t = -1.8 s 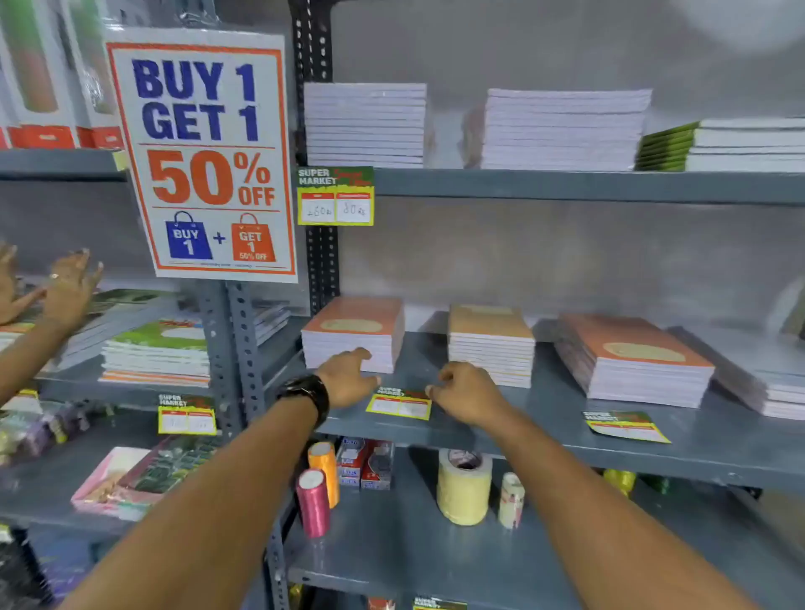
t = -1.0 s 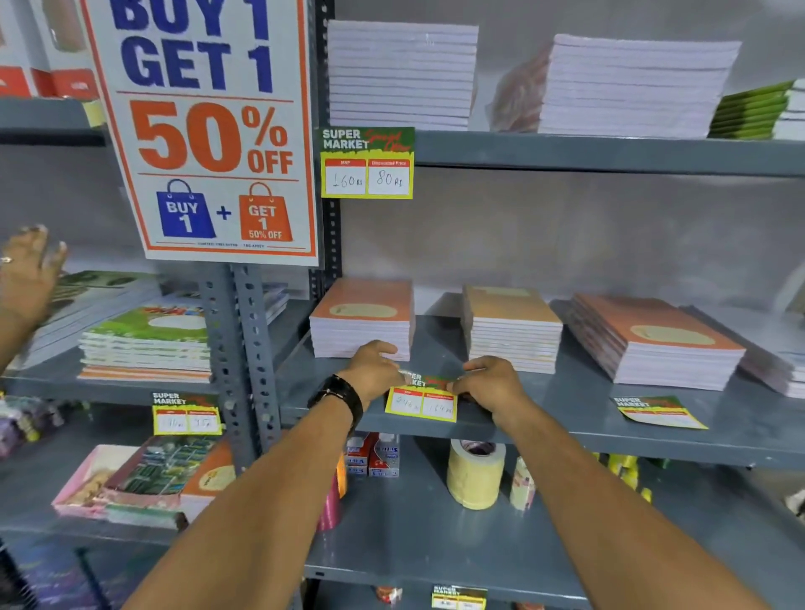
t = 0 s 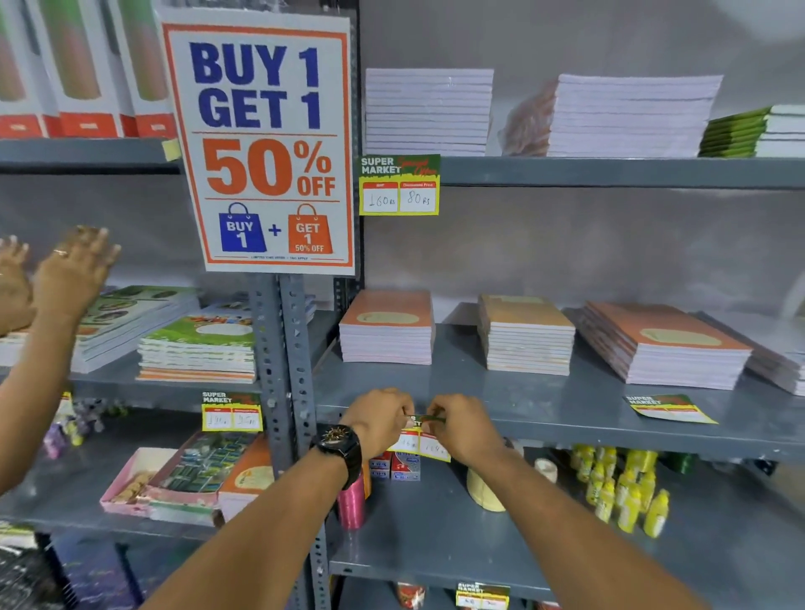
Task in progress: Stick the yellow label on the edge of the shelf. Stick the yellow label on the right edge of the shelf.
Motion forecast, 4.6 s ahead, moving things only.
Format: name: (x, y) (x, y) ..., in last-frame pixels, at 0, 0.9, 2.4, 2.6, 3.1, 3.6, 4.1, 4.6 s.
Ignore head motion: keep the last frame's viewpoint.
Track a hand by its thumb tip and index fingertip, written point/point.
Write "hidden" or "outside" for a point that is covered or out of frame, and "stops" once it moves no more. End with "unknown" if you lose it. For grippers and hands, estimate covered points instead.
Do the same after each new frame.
yellow price label: (420, 439) (414, 433) (402, 428) stops
yellow price label: (670, 409) (670, 409) (670, 409) (670, 409) (667, 407) (666, 408) (677, 464) (668, 453)
left hand: (404, 415)/(408, 415) (406, 408)/(402, 401) (515, 393)/(519, 370) (599, 401)/(598, 383) (656, 393)/(632, 375) (668, 391)/(664, 388) (676, 453)/(681, 442) (659, 442)/(660, 436)
right hand: (429, 423)/(430, 424) (426, 420)/(433, 410) (607, 393)/(602, 370) (683, 405)/(694, 371) (698, 402)/(689, 380) (689, 402)/(682, 393) (693, 454)/(693, 449) (684, 448)/(679, 446)

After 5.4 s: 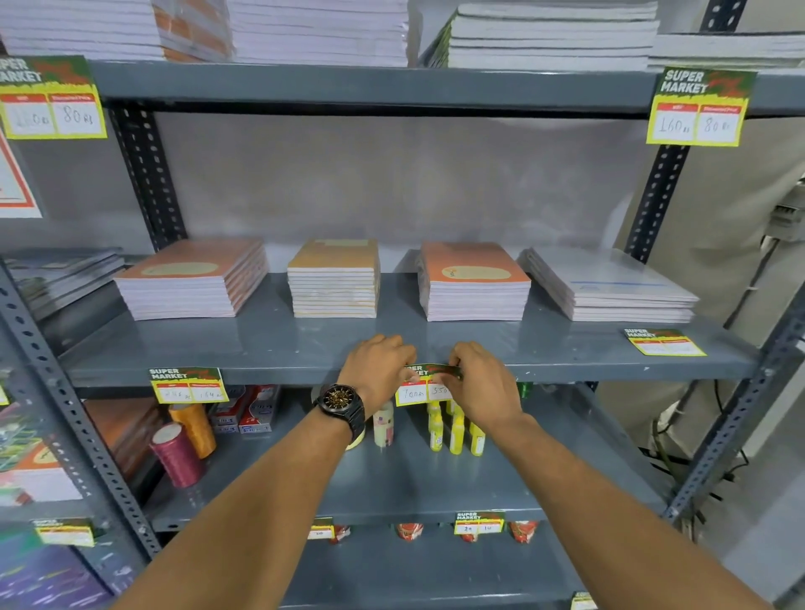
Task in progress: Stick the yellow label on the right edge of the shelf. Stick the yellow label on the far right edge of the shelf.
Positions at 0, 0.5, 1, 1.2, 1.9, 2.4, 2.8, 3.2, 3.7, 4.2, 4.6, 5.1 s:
yellow price label: (664, 343) (664, 343) (664, 343) (664, 343) (662, 343) (656, 340) (669, 360) (668, 388) (665, 387) (662, 388) (649, 386) (645, 382)
left hand: (417, 368)/(409, 360) (370, 367)/(384, 355) (408, 356)/(407, 337) (463, 349)/(461, 334) (644, 339)/(614, 318) (667, 340)/(629, 307) (675, 342)/(672, 337) (668, 369)/(661, 369) (664, 364)/(654, 367) (668, 367)/(654, 363) (646, 368)/(641, 356) (643, 363)/(638, 362)
right hand: (443, 372)/(454, 365) (450, 429)/(424, 388) (458, 409)/(445, 375) (546, 369)/(538, 341) (691, 333)/(689, 334) (677, 335)/(668, 327) (684, 348)/(682, 346) (679, 379)/(684, 378) (680, 376)/(683, 374) (688, 378)/(692, 376) (693, 419)/(665, 381) (692, 420)/(657, 383)

